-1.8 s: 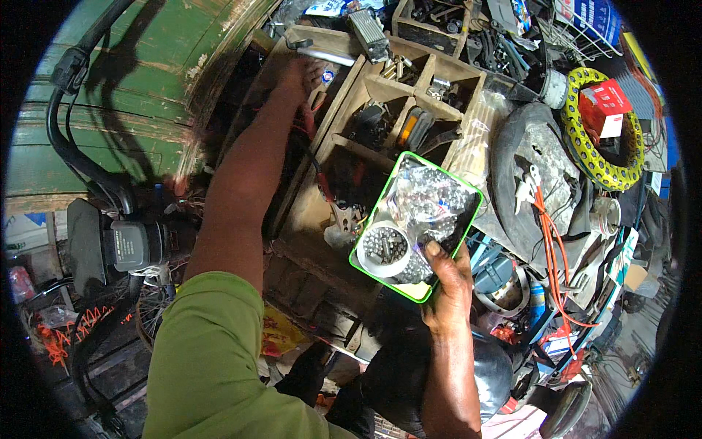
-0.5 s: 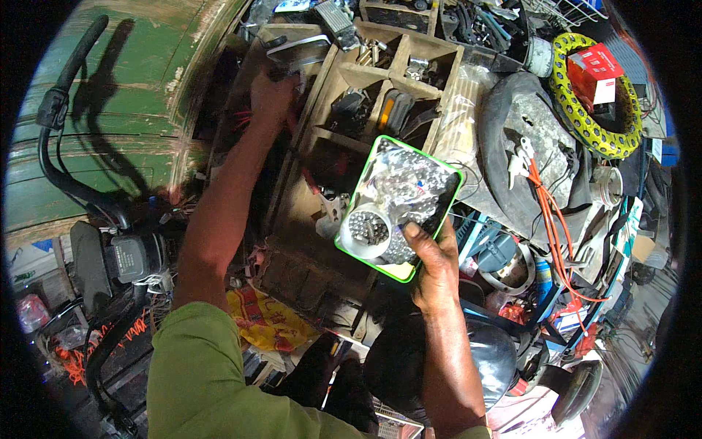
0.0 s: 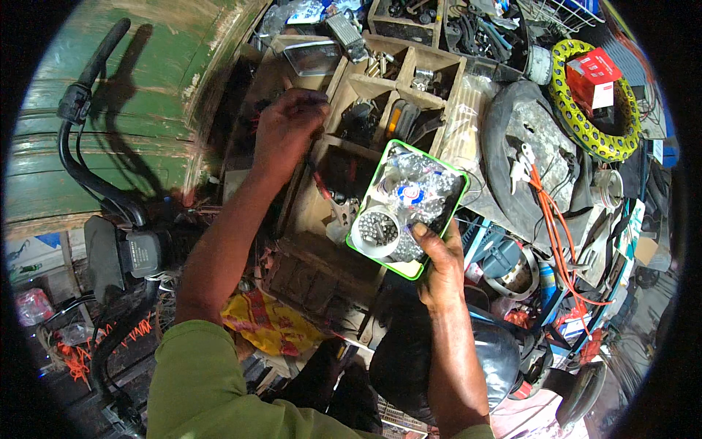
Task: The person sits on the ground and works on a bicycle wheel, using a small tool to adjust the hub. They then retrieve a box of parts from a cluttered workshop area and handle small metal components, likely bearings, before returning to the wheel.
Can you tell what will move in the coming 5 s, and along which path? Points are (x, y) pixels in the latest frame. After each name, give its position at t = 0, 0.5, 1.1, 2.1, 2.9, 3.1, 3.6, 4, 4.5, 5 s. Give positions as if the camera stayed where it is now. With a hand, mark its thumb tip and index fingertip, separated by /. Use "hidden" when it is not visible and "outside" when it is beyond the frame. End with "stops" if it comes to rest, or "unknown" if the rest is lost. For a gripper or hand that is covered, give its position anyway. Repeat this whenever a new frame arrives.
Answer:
green rectangular parts tin: (408, 209) (410, 204) (478, 255) hidden hidden hidden hidden hidden outside outside
silver tin lid: (313, 57) (311, 49) (284, 146) hidden hidden hidden hidden hidden hidden (589, 434)
small bag of ball bearings with blue label: (410, 193) (409, 189) (482, 237) hidden hidden hidden hidden hidden hidden hidden
left hand: (320, 113)/(319, 104) (314, 62)/(309, 46) (284, 146)/(265, 156) unknown
right hand: (408, 227)/(416, 197) (417, 220)/(422, 192) (485, 280)/(484, 230) unknown

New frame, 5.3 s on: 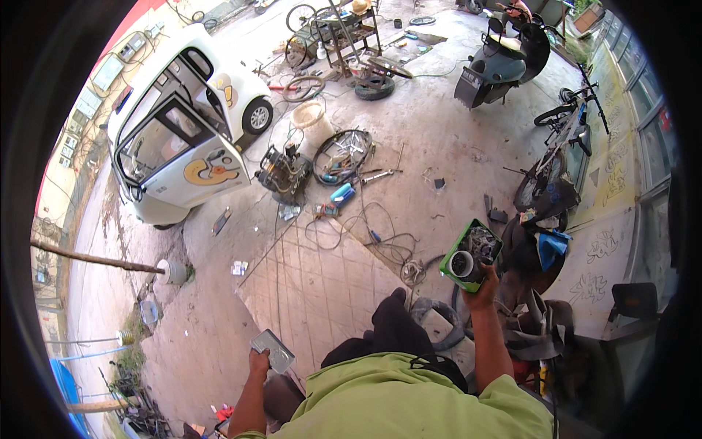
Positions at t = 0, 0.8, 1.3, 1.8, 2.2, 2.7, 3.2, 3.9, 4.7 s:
green rectangular parts tin: (471, 255) (434, 118) (436, 86) (444, 56) (443, 32) (442, 10) outside outside outside
silver tin lid: (273, 351) (288, 259) (323, 166) (353, 120) (364, 56) (382, 47) (383, 31) (398, 17) (396, 10)
left hand: (267, 351)/(264, 347) (287, 258)/(282, 258) (320, 161)/(317, 160) (353, 116)/(350, 117) (364, 54)/(363, 56) (381, 45)/(379, 48) (383, 30)/(382, 32) (397, 16)/(396, 17) (394, 9)/(394, 11)
right hand: (484, 261)/(478, 254) (444, 122)/(437, 117) (443, 89)/(439, 86) (449, 58)/(446, 57) (448, 32)/(445, 32) (445, 10)/(443, 10) outside outside outside

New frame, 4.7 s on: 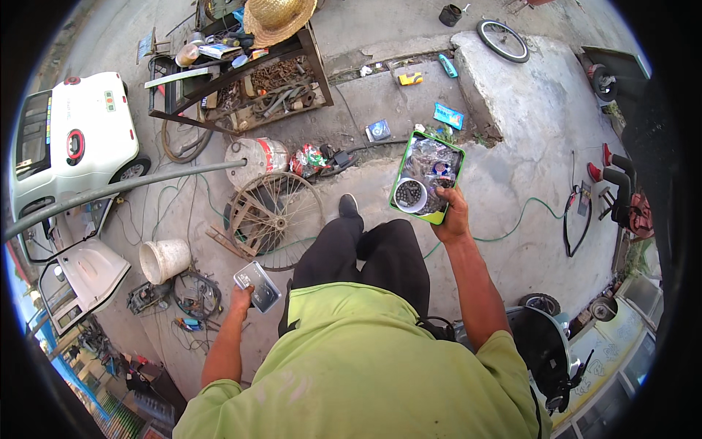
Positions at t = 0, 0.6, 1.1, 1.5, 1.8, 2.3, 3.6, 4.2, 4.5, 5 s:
green rectangular parts tin: (427, 177) (480, 93) (508, 66) (490, 33) (512, 33) (557, 41) (546, 59) (528, 77) (527, 75) (528, 71)
silver tin lid: (258, 286) (303, 182) (389, 51) outside outside outside (529, 52) (512, 65) (513, 63) (516, 60)
small bag of ball bearings with blue label: (441, 170) (489, 87) (517, 65) (500, 35) (519, 34) (563, 43) (548, 58) (529, 75) (529, 73) (531, 69)
left hand: (252, 286)/(252, 283) (307, 175)/(305, 172) (395, 44)/(392, 44) outside outside outside (533, 47)/(530, 48) (514, 59)/(510, 58) (514, 58)/(512, 55) (520, 57)/(519, 56)
right hand: (440, 190)/(435, 171) (492, 99)/(483, 88) (515, 71)/(511, 64) (497, 36)/(491, 32) (515, 35)/(514, 33) (561, 43)/(559, 42) (551, 59)/(546, 57) (532, 77)/(528, 76) (532, 76)/(531, 77) (530, 69)/(532, 69)

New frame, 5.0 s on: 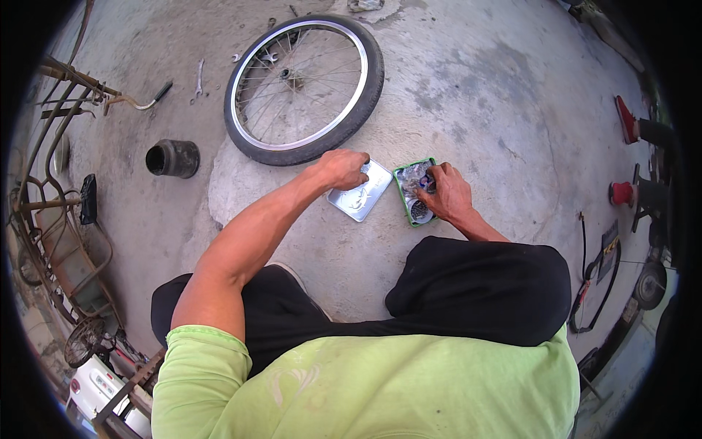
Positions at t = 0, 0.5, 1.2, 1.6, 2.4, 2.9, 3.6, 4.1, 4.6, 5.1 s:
small bag of ball bearings with blue label: (426, 182) (442, 170) (354, 48) (313, 38) (291, 33) (303, 14) (293, 24) (284, 30) (287, 37) (335, 3)
left hand: (364, 179)/(362, 163) (394, 165)/(397, 149) (342, 46)/(340, 34) (291, 33)/(293, 23) (264, 13)/(264, 11) outside outside (265, 4)/outside (247, 18)/(278, 2) outside
right hand: (424, 190)/(432, 173) (445, 173)/(440, 170) (363, 44)/(361, 45) (320, 28)/(326, 25) (328, 15)/(325, 7) outside (320, 7)/outside (296, 32)/(305, 15) (316, 24)/(276, 27) (308, 5)/outside

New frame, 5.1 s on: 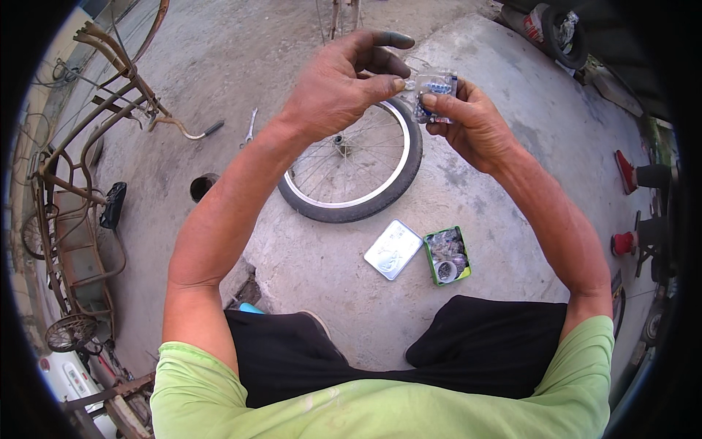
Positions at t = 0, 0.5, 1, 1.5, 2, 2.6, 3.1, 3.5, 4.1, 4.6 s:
small bag of ball bearings with blue label: (434, 97) (411, 112) (403, 126) (416, 140) (405, 117) (406, 121) (403, 118) (403, 125) (388, 174) (417, 161)
left hand: (402, 84)/(407, 50) (397, 92)/(407, 59) (400, 94)/(406, 72) (410, 110)/(415, 85) (406, 91)/(405, 69) (401, 86)/(402, 66) (402, 83)/(396, 63) (401, 86)/(398, 68) (369, 66)/(360, 57) (319, 187)/(327, 183)
right hand: (425, 96)/(425, 88) (410, 102)/(409, 99) (409, 106)/(415, 108) (423, 130)/(429, 123) (416, 112)/(427, 106) (407, 109)/(417, 112) (403, 109)/(407, 105) (400, 108)/(405, 113) (389, 158)/(393, 157) (411, 152)/(415, 151)

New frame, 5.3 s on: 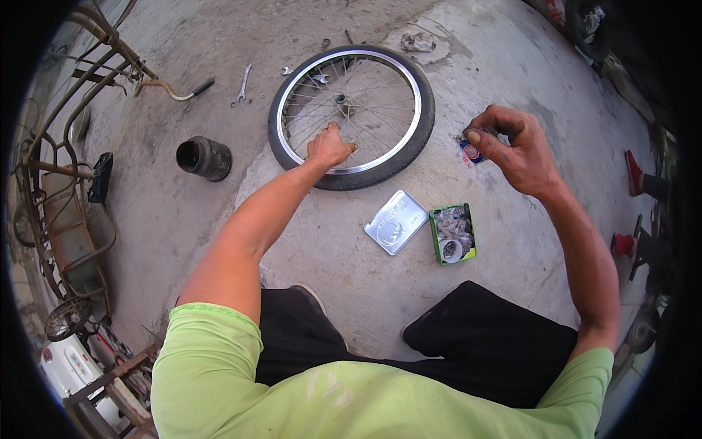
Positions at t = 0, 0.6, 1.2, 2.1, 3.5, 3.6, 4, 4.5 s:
small bag of ball bearings with blue label: (473, 149) (458, 175) (448, 185) (416, 157) (417, 135) stops
bicycle wheel with silver rim and black tire: (351, 116) (339, 142) (347, 178) (333, 171) stops
left hand: (352, 146)/(333, 129) (344, 175)/(343, 166) (386, 172)/(376, 180) (374, 115)/(405, 111) (372, 107)/(405, 105) (372, 108)/(403, 106) (365, 106)/(393, 104) (373, 108)/(402, 106)
right hand: (466, 135)/(470, 137) (454, 163)/(459, 162) (441, 175)/(445, 166) (410, 169)/(412, 147) (411, 152)/(422, 149) (410, 151)/(419, 147) (407, 149)/(413, 142) (414, 150)/(417, 144)

